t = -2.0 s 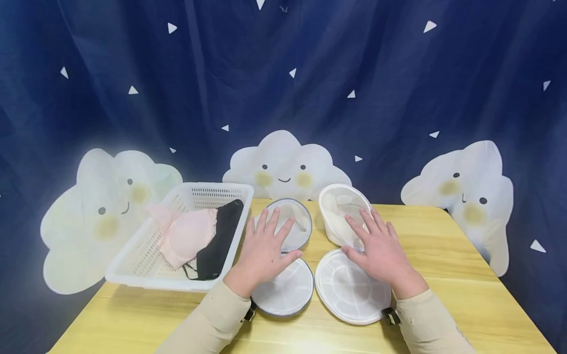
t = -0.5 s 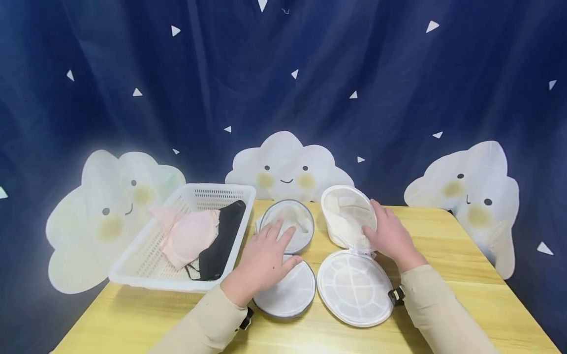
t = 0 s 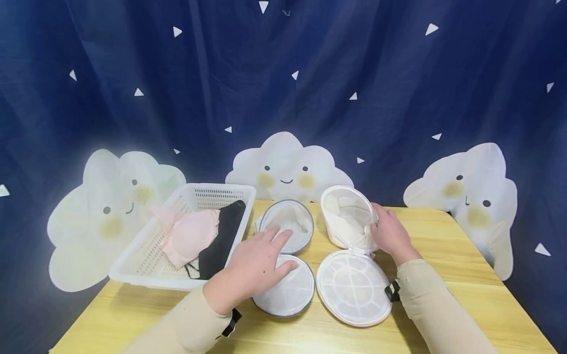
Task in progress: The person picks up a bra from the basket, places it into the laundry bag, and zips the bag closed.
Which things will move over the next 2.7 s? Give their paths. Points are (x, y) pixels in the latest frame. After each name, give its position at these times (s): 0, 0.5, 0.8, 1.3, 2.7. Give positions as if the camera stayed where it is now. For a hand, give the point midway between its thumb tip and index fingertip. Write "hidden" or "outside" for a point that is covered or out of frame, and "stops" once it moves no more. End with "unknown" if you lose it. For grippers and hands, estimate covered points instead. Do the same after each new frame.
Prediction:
pink bra: (190, 236) (190, 236) (190, 236) (190, 236) (206, 230)
white mesh laundry bag: (349, 229) (350, 230) (351, 231) (356, 238) (352, 247)
left hand: (293, 247) (277, 226) (261, 209) (228, 195) (204, 235)
right hand: (373, 213) (378, 215) (382, 218) (382, 220) (375, 225)

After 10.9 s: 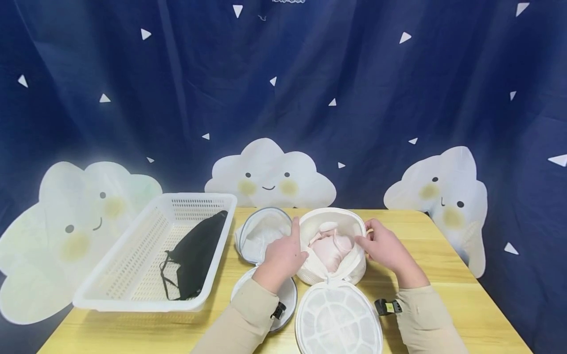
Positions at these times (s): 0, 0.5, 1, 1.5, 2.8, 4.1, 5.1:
left hand: (299, 236) (297, 232) (297, 228) (293, 224) (292, 238) (299, 255) (305, 289)
right hand: (358, 235) (360, 236) (366, 227) (369, 221) (372, 224) (378, 236) (365, 274)

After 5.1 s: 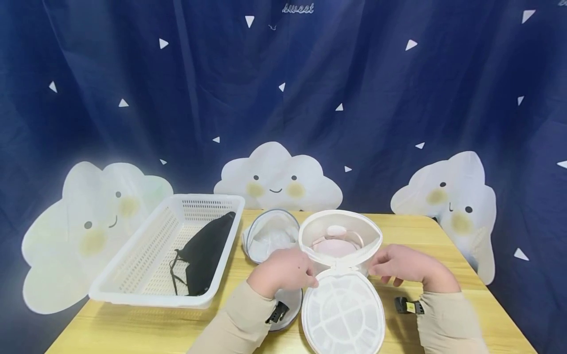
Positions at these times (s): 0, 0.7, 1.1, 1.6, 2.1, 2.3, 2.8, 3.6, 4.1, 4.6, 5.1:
white mesh laundry bag: (340, 256) (340, 256) (340, 254) (340, 254) (341, 255) (341, 255) (341, 254) (339, 251) (339, 246) stops
left hand: (310, 288) (311, 287) (313, 281) (313, 275) (315, 264) (314, 259) (314, 248) (317, 247) (312, 239) (311, 229) (303, 213)
right hand: (370, 275) (366, 282) (368, 277) (369, 270) (369, 266) (371, 263) (371, 255) (372, 250) (373, 239) (375, 225) (371, 223)

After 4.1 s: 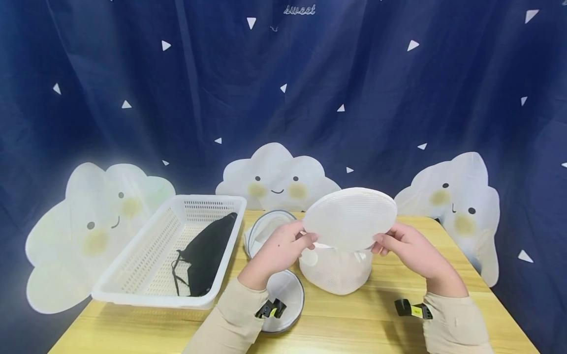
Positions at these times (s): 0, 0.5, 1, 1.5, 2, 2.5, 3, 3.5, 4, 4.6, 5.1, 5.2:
left hand: (314, 240) (312, 230) (304, 214) (317, 225) (319, 235) (316, 236) (315, 236) (316, 241) (324, 249) (331, 253) (336, 253) (336, 251)
right hand: (375, 240) (376, 226) (373, 224) (377, 223) (377, 225) (373, 224) (371, 225) (353, 249) (350, 252) (349, 248) (346, 245) (345, 244)

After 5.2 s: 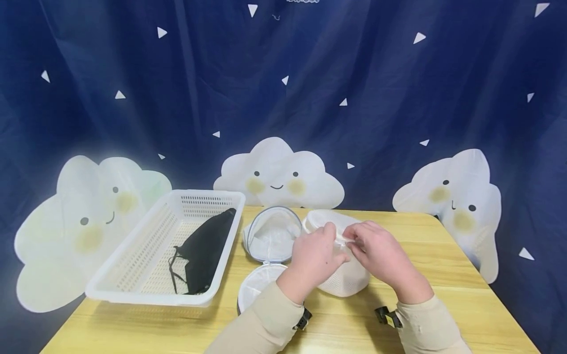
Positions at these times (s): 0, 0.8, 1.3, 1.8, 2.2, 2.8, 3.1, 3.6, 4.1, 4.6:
left hand: (339, 249) (338, 241) (331, 242) (322, 241) (315, 235) (319, 240) (320, 245) stops
right hand: (348, 242) (346, 243) (350, 241) (352, 241) (360, 239) (364, 243) (363, 244) (346, 251) (336, 249) (333, 250)

